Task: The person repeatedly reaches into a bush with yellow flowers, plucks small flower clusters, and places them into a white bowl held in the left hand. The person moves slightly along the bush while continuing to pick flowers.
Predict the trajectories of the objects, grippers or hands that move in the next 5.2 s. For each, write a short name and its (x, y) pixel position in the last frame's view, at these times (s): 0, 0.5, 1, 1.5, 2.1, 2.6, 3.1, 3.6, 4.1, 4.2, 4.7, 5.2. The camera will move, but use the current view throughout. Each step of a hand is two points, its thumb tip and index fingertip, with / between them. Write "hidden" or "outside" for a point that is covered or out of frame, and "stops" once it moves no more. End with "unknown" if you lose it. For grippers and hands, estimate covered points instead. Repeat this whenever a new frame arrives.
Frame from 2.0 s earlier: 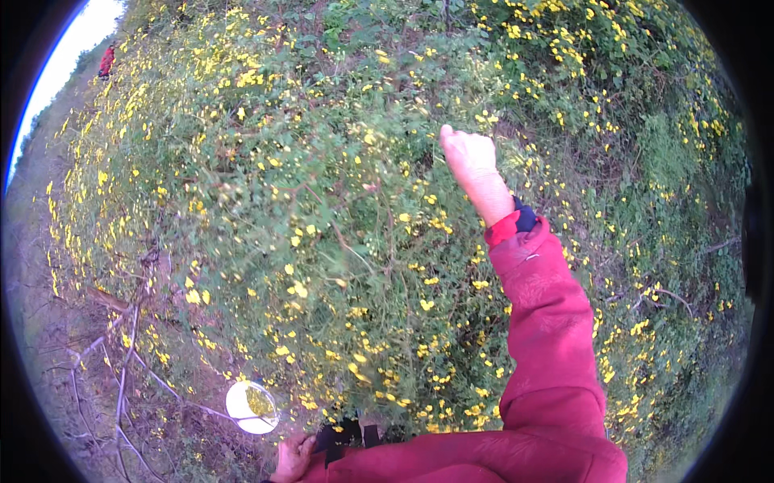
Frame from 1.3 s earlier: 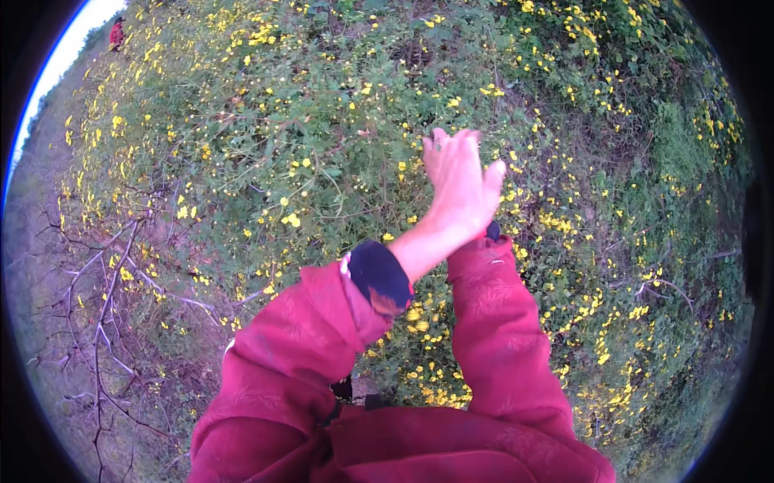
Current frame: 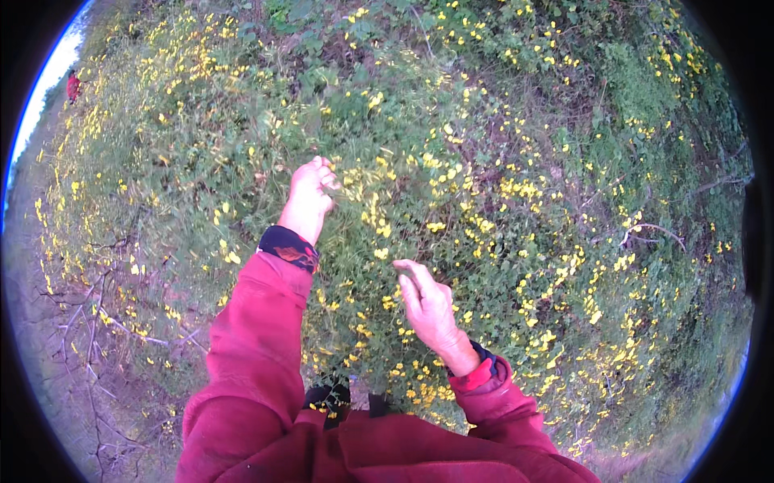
leafy branch with yellow flowers: (333, 169) (359, 269) (304, 371) (237, 436) outside outside outside outside outside outside outside outside
left hand: (315, 157)/(319, 162) (361, 246)/(368, 256) (295, 360)/(306, 372) (231, 432)/(243, 440) outside outside outside outside outside outside outside outside
right hand: (404, 279)/(401, 263) (468, 274)/(450, 284) (456, 306)/(441, 319) (361, 416)/(352, 425) (235, 444)/(240, 436) outside outside outside outside outside outside outside

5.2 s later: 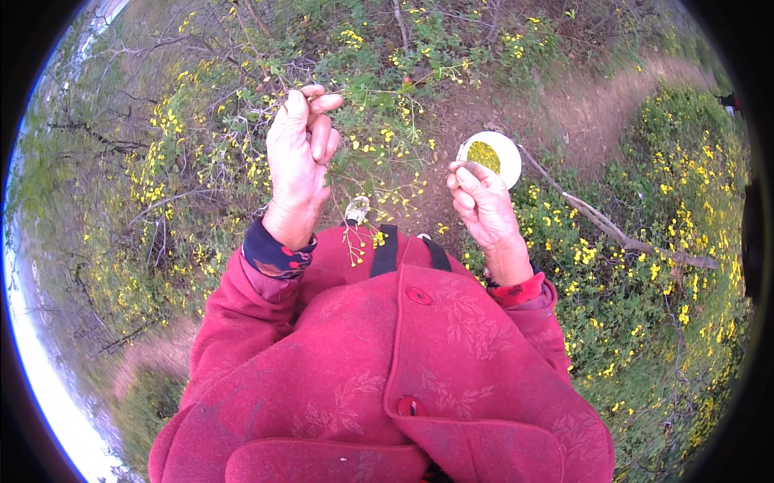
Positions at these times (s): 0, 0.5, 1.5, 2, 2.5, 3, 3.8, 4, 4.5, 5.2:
leafy branch with yellow flowers: (327, 103) (333, 108) (326, 108) (342, 106) (327, 98) (381, 121) (344, 110) (322, 103) (322, 110) (321, 104)
handful of yellow flowers: hidden hidden (451, 193) (418, 197) (433, 198) (438, 195) (445, 190) (447, 189) (402, 184) (434, 215)
left hand: (291, 95)/(321, 91) (312, 94)/(341, 94) (297, 94)/(324, 93) (311, 94)/(339, 93) (300, 88)/(324, 85) (410, 138)/(407, 123) (357, 105)/(353, 110) (314, 82)/(315, 87) (310, 88)/(316, 96) (314, 87)/(316, 94)
right hand: (462, 167)/(449, 166) (427, 158)/(418, 176) (458, 170)/(436, 183) (417, 177)/(411, 182) (437, 179)/(425, 184) (435, 146)/(420, 152) (449, 144)/(435, 146) (452, 164)/(429, 172) (404, 162)/(394, 169) (427, 187)/(418, 211)

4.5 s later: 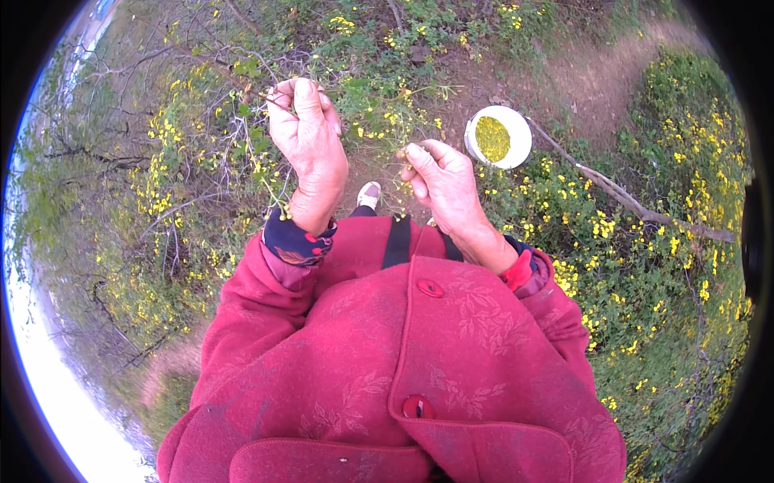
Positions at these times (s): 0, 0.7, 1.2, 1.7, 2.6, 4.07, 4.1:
leafy branch with yellow flowers: (317, 103) (314, 97) (310, 102) (309, 96) (319, 104) (301, 105) (301, 105)
handful of yellow flowers: (411, 171) (448, 201) (433, 206) (419, 210) (428, 228) (423, 206) (420, 207)
left hand: (301, 81)/(308, 89) (305, 80)/(308, 87) (311, 84)/(312, 89) (276, 81)/(286, 91) (293, 85)/(302, 99) (286, 88)/(290, 98) (286, 87)/(291, 96)
right hand: (411, 147)/(401, 156) (438, 172)/(430, 199) (399, 163)/(394, 187) (415, 181)/(400, 213) (414, 212)/(418, 239) (410, 174)/(405, 208) (406, 176)/(404, 210)

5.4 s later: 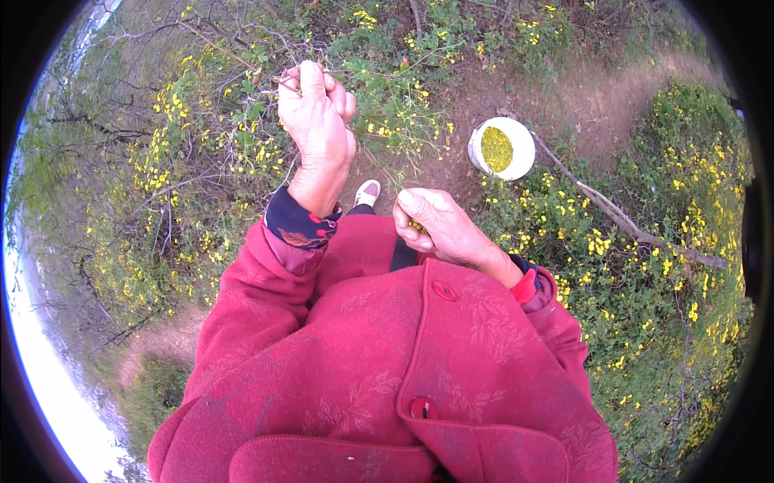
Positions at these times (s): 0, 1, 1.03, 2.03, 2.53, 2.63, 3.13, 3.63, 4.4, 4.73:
leafy branch with yellow flowers: (327, 82) (334, 102) (331, 103) (264, 163) (219, 183) hidden hidden hidden hidden hidden
handful of yellow flowers: (416, 225) (467, 207) (470, 208) hidden hidden hidden hidden hidden hidden hidden
left hand: (307, 62)/(313, 75) (292, 70)/(298, 85) (285, 72)/(291, 86) (224, 142)/(242, 151) (198, 172)/(190, 180) (199, 173)/(198, 191) (327, 225)/(321, 207) (338, 212)/(332, 202) (327, 200)/(324, 202) (318, 187)/(317, 193)
right hand: (406, 195)/(406, 227) (463, 177)/(458, 208) (469, 178)/(460, 206) (570, 152)/(573, 157) (532, 186)/(527, 185) (533, 190)/(525, 189) (495, 205)/(489, 206) (487, 218)/(481, 220) (473, 209)/(467, 227) (463, 219)/(456, 235)

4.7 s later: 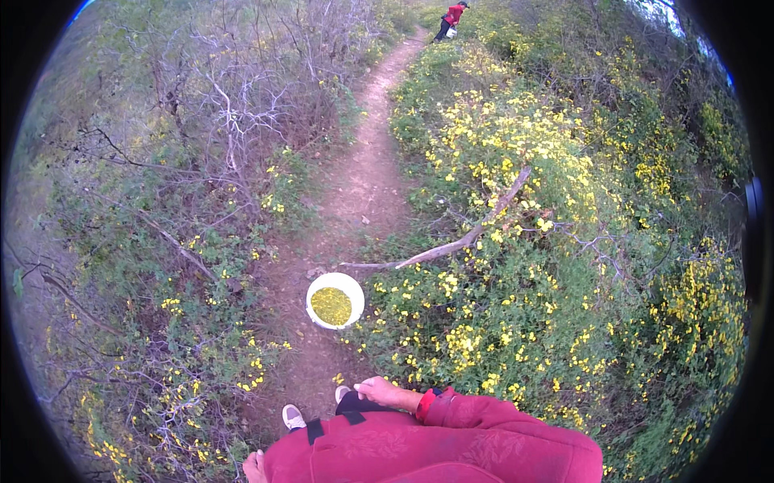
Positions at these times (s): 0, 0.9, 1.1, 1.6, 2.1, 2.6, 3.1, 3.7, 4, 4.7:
small bunch of yellow flowers: hidden hidden hidden hidden hidden (239, 300) (248, 299) (261, 297) (243, 297) hidden
left hand: (259, 452)/(263, 455) (293, 436)/(300, 450) (273, 423)/(272, 425) (257, 364)/(268, 379) (271, 342)/(278, 345) (225, 318)/(229, 317) (244, 293)/(251, 298) (241, 286)/(249, 293) (242, 326)/(247, 325) (233, 358)/(238, 355)
right hand: (356, 386)/(363, 398) (342, 349)/(347, 357) (325, 334)/(325, 340) (265, 310)/(267, 319) (224, 287)/(237, 304) (231, 295)/(229, 298) (243, 303)/(242, 306) (254, 291)/(256, 297) (234, 290)/(237, 298) (226, 363)/(217, 350)

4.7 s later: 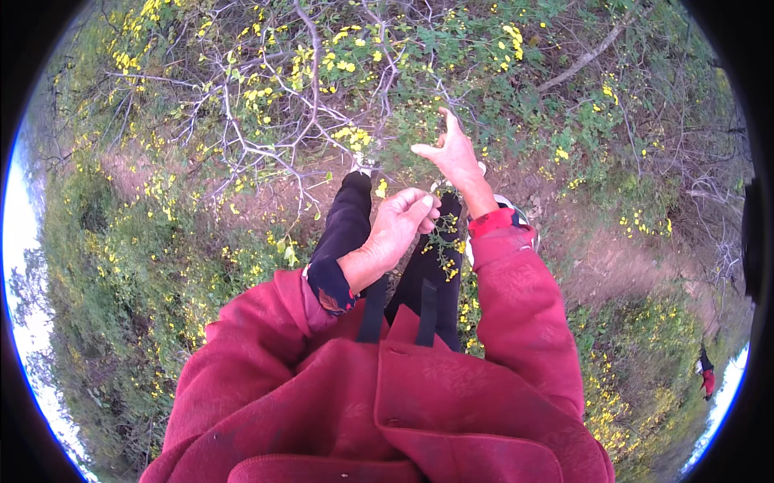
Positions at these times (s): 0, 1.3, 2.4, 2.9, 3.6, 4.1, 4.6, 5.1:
small bunch of yellow flowers: hidden (478, 200) hidden (526, 254) (463, 181) (471, 208) (498, 235) (464, 131)
left hand: (430, 198)/(436, 206) (452, 151)/(458, 160) (455, 158)/(458, 167) (430, 156)/(435, 165) (447, 164)/(448, 169) (437, 160)/(429, 165) (444, 176)/(438, 181) (444, 184)/(439, 191)
right hand: (419, 146)/(438, 121) (488, 184)/(479, 185) (473, 175)/(465, 173) (538, 242)/(529, 244) (474, 163)/(461, 167) (479, 192)/(469, 200) (504, 216)/(504, 211) (452, 139)/(468, 130)

